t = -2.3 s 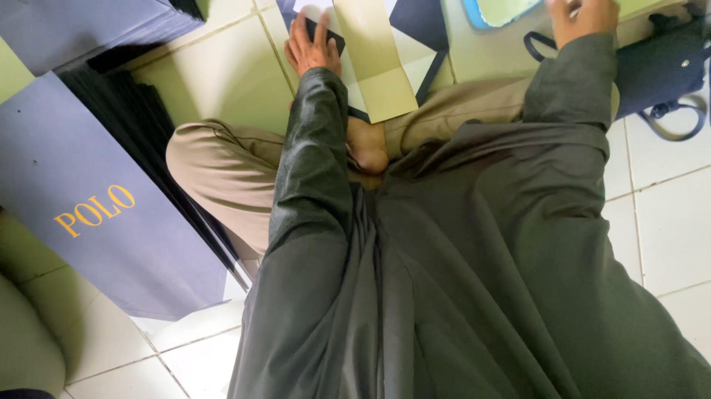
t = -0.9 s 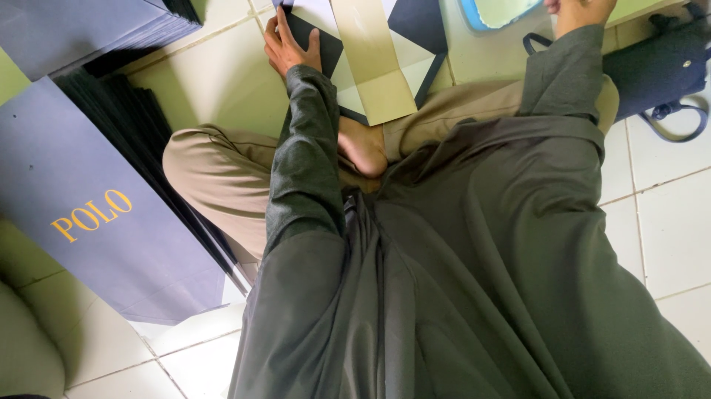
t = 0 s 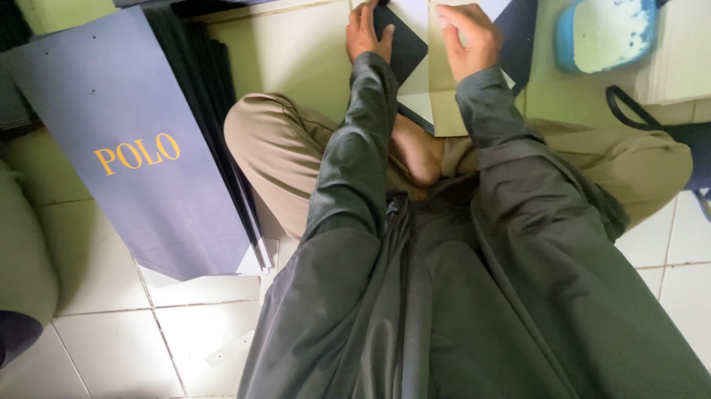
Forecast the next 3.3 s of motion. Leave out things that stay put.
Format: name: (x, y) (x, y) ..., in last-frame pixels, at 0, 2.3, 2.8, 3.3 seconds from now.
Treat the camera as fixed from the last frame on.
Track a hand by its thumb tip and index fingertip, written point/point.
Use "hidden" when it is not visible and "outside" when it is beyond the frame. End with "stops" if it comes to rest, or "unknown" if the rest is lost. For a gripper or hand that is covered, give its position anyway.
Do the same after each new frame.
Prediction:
navy paper bag with folded base: (450, 61) (465, 54) (465, 53) (457, 54)
right hand: (449, 16)/(440, 7) (420, 9)/(410, 3) (431, 3)/(422, 5) outside

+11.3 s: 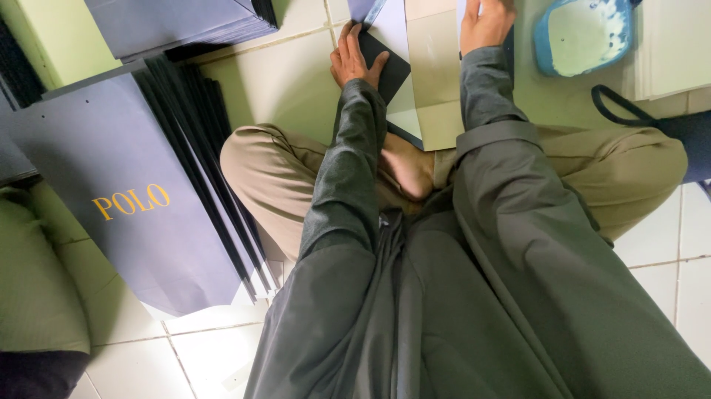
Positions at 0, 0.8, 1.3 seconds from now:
right hand: outside (461, 0)/(454, 3) (470, 5)/(455, 1)

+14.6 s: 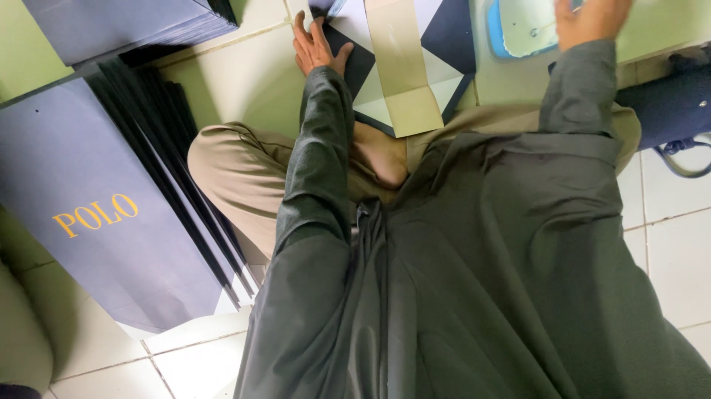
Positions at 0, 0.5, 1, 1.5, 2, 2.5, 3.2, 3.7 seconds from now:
left hand: (348, 43)/(322, 19) (340, 54)/(354, 22) (342, 68)/(357, 29) (340, 64)/(342, 26) (349, 64)/(342, 27) stops

